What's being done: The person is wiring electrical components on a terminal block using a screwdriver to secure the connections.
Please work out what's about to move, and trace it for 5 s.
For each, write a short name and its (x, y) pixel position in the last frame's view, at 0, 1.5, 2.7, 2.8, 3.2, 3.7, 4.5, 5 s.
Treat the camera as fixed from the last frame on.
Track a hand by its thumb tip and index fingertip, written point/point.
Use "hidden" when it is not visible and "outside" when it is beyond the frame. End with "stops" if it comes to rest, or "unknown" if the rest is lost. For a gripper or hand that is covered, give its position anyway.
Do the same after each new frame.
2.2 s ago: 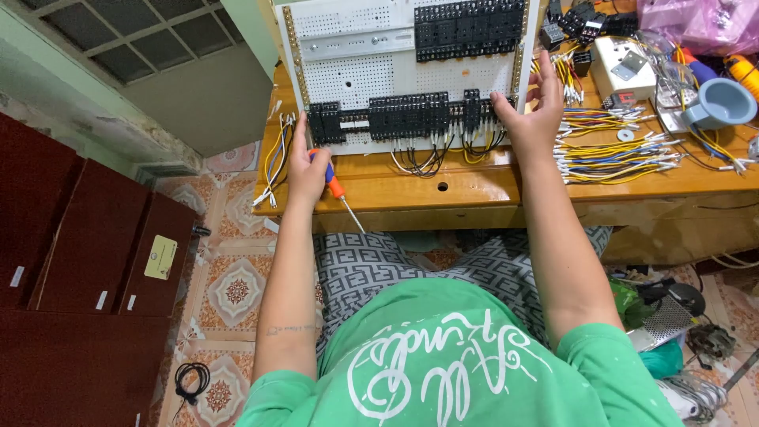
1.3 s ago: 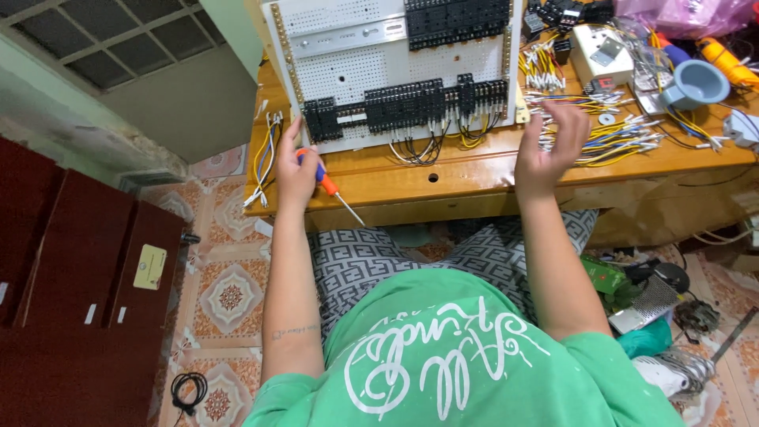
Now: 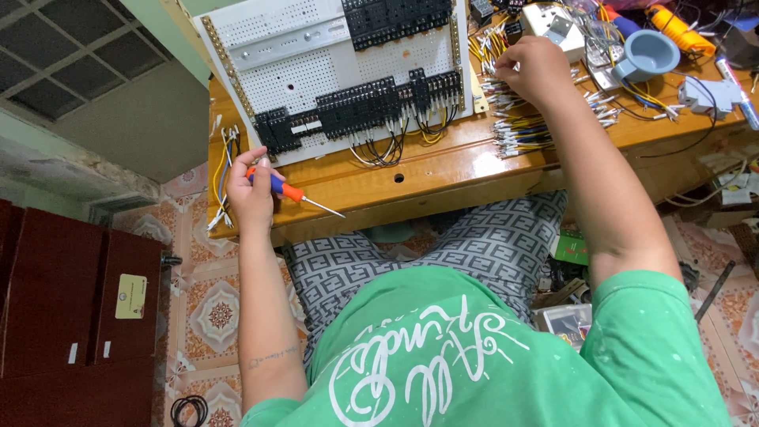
orange and blue screwdriver: (293, 193) (279, 198) (350, 254) (353, 253) (355, 253) (356, 228) (358, 256) (336, 229)
short black wire with white ends: hidden hidden (356, 216) (359, 217) (374, 217) (373, 216) (373, 214) (383, 153)
left hand: (263, 160)/(265, 151) (241, 164)/(249, 153) (337, 213)/(357, 206) (344, 214)/(363, 206) (341, 208)/(361, 203) (375, 211)/(385, 207) (359, 207)/(376, 195) (323, 212)/(308, 172)
right hand: (498, 69)/(497, 68) (510, 48)/(507, 58) (377, 203)/(372, 185) (371, 204)/(364, 193) (383, 197)/(380, 190) (366, 215)/(363, 207) (382, 212)/(381, 205) (389, 143)/(384, 135)

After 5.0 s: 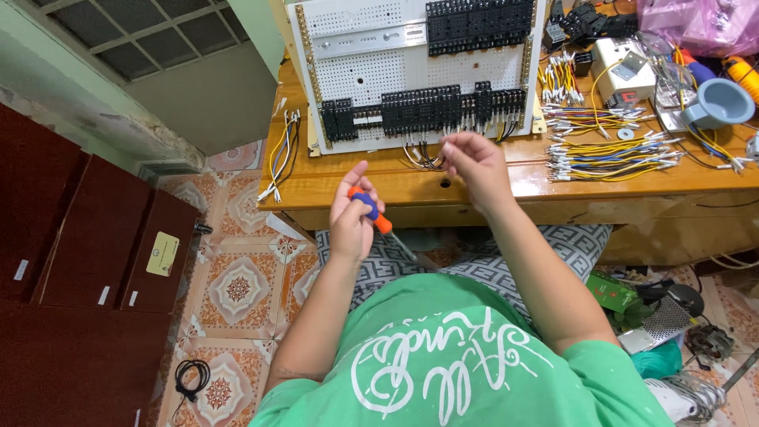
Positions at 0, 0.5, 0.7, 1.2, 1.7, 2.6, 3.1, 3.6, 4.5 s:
orange and blue screwdriver: (382, 223) (372, 179) (386, 152) (430, 130) hidden hidden hidden hidden hidden
left hand: (373, 205)/(365, 164) (382, 168)/(378, 151) (406, 141)/(402, 143) (436, 133)/(432, 134) (455, 151)/(468, 131) (457, 150)/(471, 99) (455, 144)/(459, 106) (447, 138)/(463, 83) (440, 124)/(434, 111)
right hand: (448, 149)/(444, 141) (445, 144)/(449, 131) (440, 146)/(449, 138) (441, 143)/(452, 138) (441, 141)/(451, 137) (439, 136)/(447, 121) (439, 135)/(449, 140) (437, 129)/(441, 134) (440, 126)/(447, 141)

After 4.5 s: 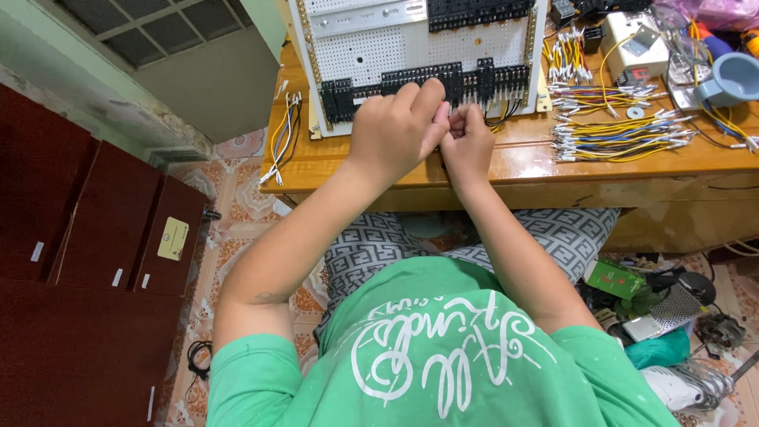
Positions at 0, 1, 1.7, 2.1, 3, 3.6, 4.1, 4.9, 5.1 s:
left hand: (443, 107)/(437, 94) (440, 112)/(436, 103) (458, 132)/(467, 109) (455, 128)/(464, 114) (447, 120)/(450, 79) (443, 121)/(453, 69) (444, 120)/(446, 86) (446, 124)/(440, 111) (446, 123)/(439, 110)
right hand: (445, 110)/(453, 125) (440, 116)/(439, 123) (441, 131)/(445, 128) (440, 133)/(443, 133) (444, 121)/(440, 126) (440, 120)/(439, 127) (440, 126)/(444, 136) (448, 122)/(449, 129) (447, 121)/(449, 130)

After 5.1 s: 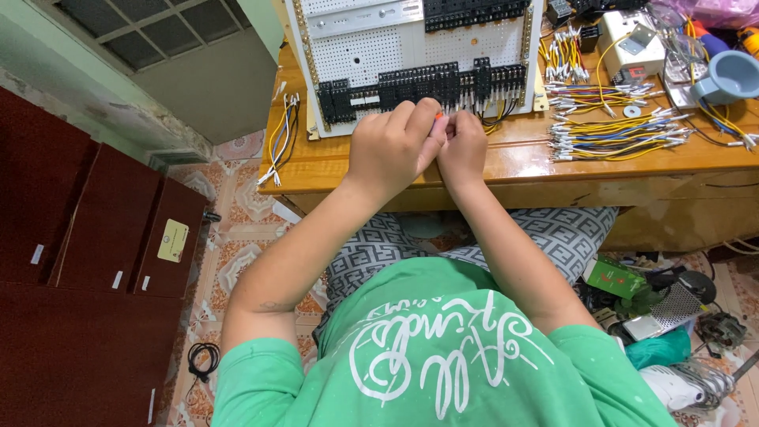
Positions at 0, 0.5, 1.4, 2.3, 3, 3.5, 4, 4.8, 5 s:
left hand: (441, 123)/(434, 110) (441, 118)/(433, 108) (458, 111)/(469, 68) (458, 105)/(448, 57) (440, 109)/(462, 64) (448, 108)/(476, 70) (442, 116)/(482, 74) (450, 105)/(472, 64) (443, 118)/(479, 75)
right hand: (444, 121)/(446, 130) (442, 116)/(447, 111) (451, 105)/(445, 117) (440, 114)/(444, 113) (439, 112)/(445, 102) (441, 113)/(443, 107) stops

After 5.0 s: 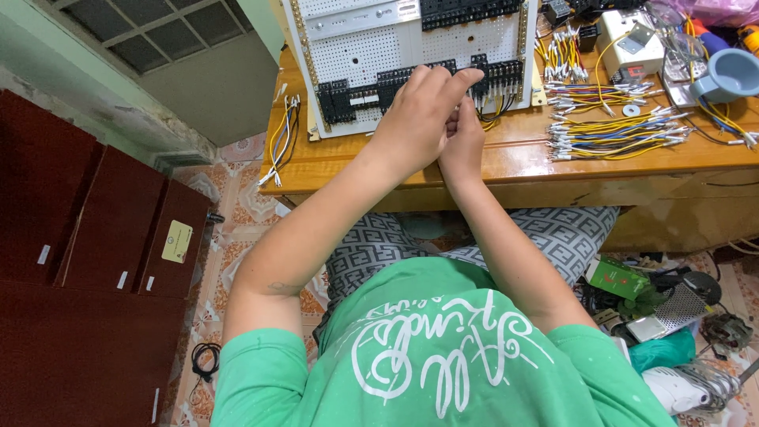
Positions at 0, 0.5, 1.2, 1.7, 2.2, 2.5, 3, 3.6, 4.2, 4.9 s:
left hand: (442, 118)/(477, 75) (440, 119)/(479, 71) (452, 107)/(477, 73) (451, 110)/(468, 80) (452, 109)/(477, 75) (467, 104)/(457, 70) (448, 110)/(465, 71) (451, 107)/(471, 81) (453, 113)/(476, 90) (456, 124)/(472, 75)
right hand: (442, 110)/(440, 107) (445, 110)/(442, 109) (440, 115)/(443, 109) (439, 117)/(444, 108) (438, 115)/(443, 108) (466, 98)/(443, 106) (444, 112)/(442, 106) (437, 117)/(447, 100) stops

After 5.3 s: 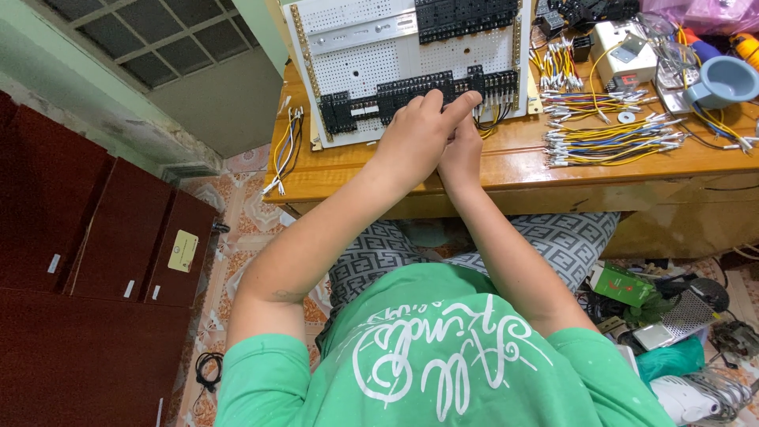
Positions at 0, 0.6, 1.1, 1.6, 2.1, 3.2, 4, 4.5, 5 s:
orange and blue screwdriver: hidden (433, 130) (342, 143) (347, 146) (350, 147) (353, 146) (357, 150) (382, 116) (405, 114)
left hand: (448, 125)/(472, 94) (434, 142)/(442, 114) (324, 151)/(319, 144) (329, 154)/(325, 147) (330, 154)/(326, 147) (335, 154)/(331, 146) (340, 152)/(330, 141) (383, 120)/(379, 104) (410, 121)/(410, 106)
right hand: (437, 131)/(448, 112) (437, 136)/(447, 109) (435, 144)/(427, 120) (429, 142)/(425, 135) (429, 137)/(435, 139) (415, 141)/(419, 140) (418, 132)/(423, 124) (427, 128)/(425, 128) (428, 131)/(430, 135)

